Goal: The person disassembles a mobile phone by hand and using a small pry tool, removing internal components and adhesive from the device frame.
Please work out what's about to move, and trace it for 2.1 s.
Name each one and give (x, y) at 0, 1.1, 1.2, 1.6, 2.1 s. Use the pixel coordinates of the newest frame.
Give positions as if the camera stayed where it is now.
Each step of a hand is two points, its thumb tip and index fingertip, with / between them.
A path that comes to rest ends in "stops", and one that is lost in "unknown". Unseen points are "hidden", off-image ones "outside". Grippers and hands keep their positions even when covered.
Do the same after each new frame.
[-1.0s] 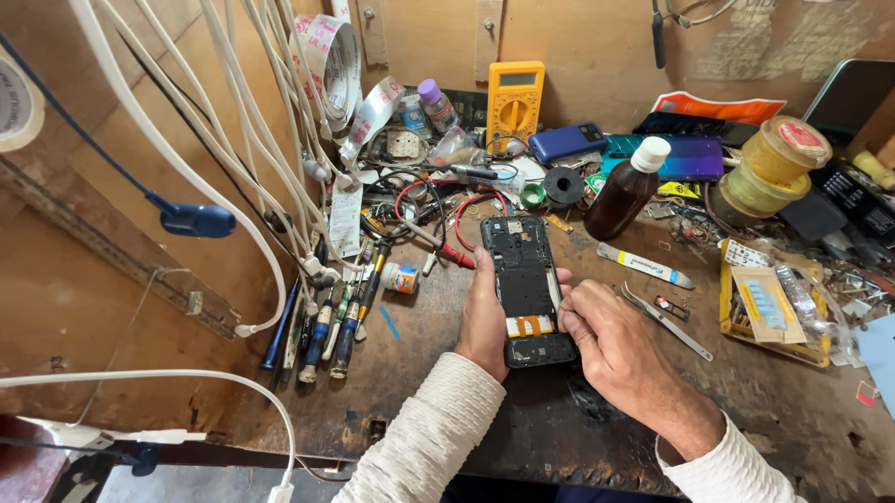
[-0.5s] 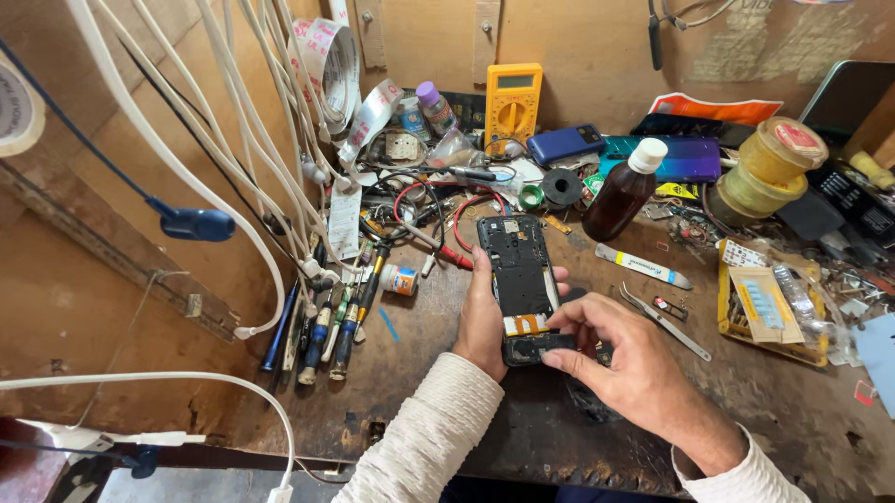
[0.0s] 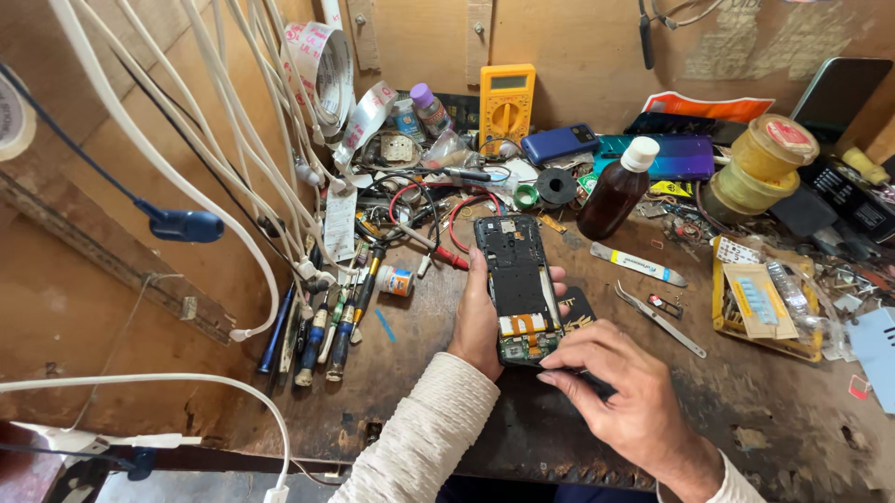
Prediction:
small black phone speaker cover: (587, 379) (535, 378) (534, 377) (535, 357) (534, 352)
right hand: (548, 379)/(556, 361) (554, 409)/(541, 389) (555, 412)/(539, 389) (550, 368)/(557, 351) (555, 356)/(556, 344)

